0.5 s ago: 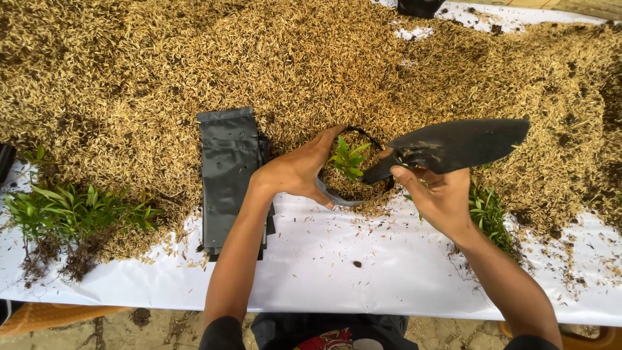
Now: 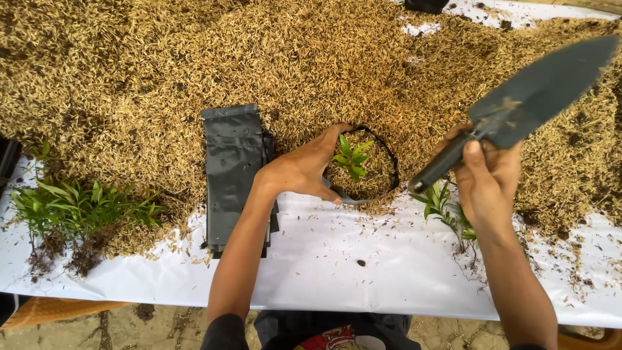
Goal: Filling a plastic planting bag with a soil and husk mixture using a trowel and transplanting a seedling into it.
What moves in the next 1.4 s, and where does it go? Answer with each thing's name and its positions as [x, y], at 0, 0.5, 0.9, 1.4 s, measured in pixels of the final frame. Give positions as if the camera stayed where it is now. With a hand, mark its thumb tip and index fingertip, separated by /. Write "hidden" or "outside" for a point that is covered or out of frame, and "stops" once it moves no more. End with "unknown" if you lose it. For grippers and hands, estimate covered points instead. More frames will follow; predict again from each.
dark metal garden trowel: [510, 112] [421, 192] [416, 200] [416, 200]
left hand: [340, 205]/[352, 131] [339, 204]/[351, 133] [339, 205]/[322, 122] [340, 198]/[325, 140]
right hand: [470, 142]/[491, 115] [424, 211]/[422, 174] [413, 206]/[427, 162] [366, 199]/[387, 142]

